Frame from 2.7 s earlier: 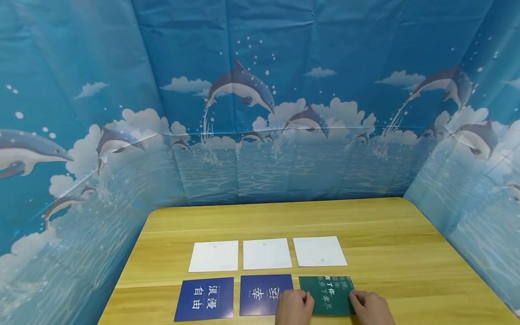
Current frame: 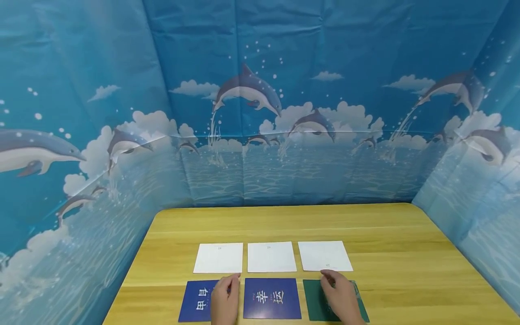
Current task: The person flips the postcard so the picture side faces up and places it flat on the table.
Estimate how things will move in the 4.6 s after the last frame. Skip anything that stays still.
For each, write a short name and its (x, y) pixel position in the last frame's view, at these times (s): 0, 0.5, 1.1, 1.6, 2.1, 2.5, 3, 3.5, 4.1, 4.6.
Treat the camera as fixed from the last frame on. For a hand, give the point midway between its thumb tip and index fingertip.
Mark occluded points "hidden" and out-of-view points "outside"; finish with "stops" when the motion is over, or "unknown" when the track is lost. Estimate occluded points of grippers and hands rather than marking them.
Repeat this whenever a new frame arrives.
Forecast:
left hand: (248, 274) (215, 261) (198, 255) (196, 256) (198, 255) (202, 259) (200, 261) (200, 256) (199, 252) (199, 250)
right hand: (330, 274) (301, 262) (261, 252) (254, 254) (250, 257) (249, 253) (250, 252) (248, 253) (246, 250) (244, 245)

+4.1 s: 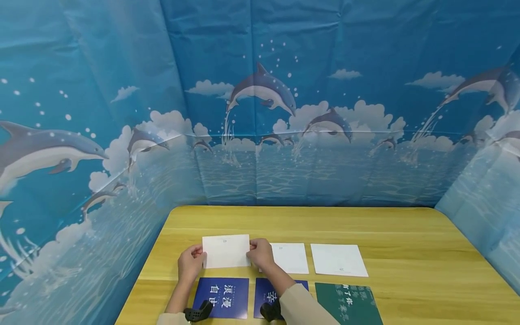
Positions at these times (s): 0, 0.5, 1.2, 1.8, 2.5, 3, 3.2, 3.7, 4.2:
blue postcard with small text and white back: (226, 251) (226, 250) (226, 252) (224, 254) (224, 255) (223, 257) (222, 258) (223, 261) (224, 263)
left hand: (212, 249) (211, 247) (210, 248) (208, 250) (210, 252) (209, 256) (209, 259) stops

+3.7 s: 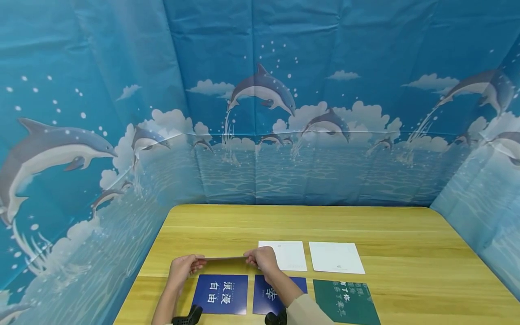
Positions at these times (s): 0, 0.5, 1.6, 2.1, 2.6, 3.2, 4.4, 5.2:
left hand: (208, 257) (208, 259) (216, 255) (217, 254) (218, 254) (218, 255) (250, 253) (266, 258)
right hand: (255, 255) (255, 256) (254, 257) (254, 256) (253, 256) (254, 256) (263, 252) (301, 251)

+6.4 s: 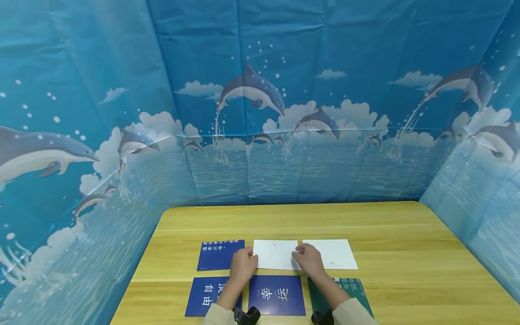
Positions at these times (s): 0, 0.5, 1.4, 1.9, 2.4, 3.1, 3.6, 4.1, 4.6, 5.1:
left hand: (261, 259) (262, 259) (262, 247) (261, 245) (259, 243) (259, 245) (261, 248) (260, 250) (261, 254) (260, 256)

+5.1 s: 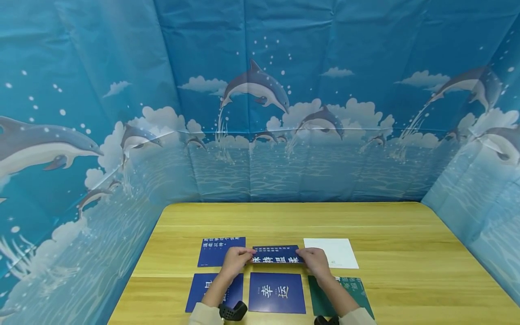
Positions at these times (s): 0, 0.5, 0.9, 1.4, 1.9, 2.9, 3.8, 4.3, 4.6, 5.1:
left hand: (262, 254) (262, 249) (262, 249) (263, 251) (263, 253) (303, 241) (311, 255) (313, 256) (312, 259) (314, 253)
right hand: (305, 252) (301, 249) (300, 249) (300, 250) (301, 251) (332, 244) (361, 245) (360, 249) stops

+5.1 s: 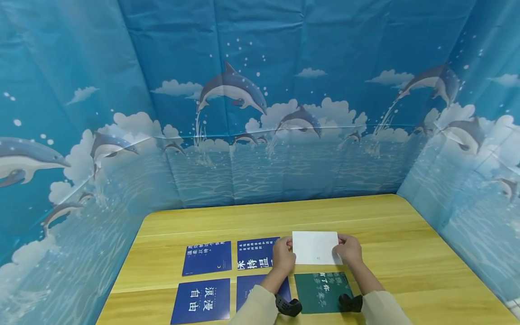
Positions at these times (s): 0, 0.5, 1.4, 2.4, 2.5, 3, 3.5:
left hand: (299, 250) (301, 242) (303, 239) (302, 248) (302, 249) (300, 252) (301, 254)

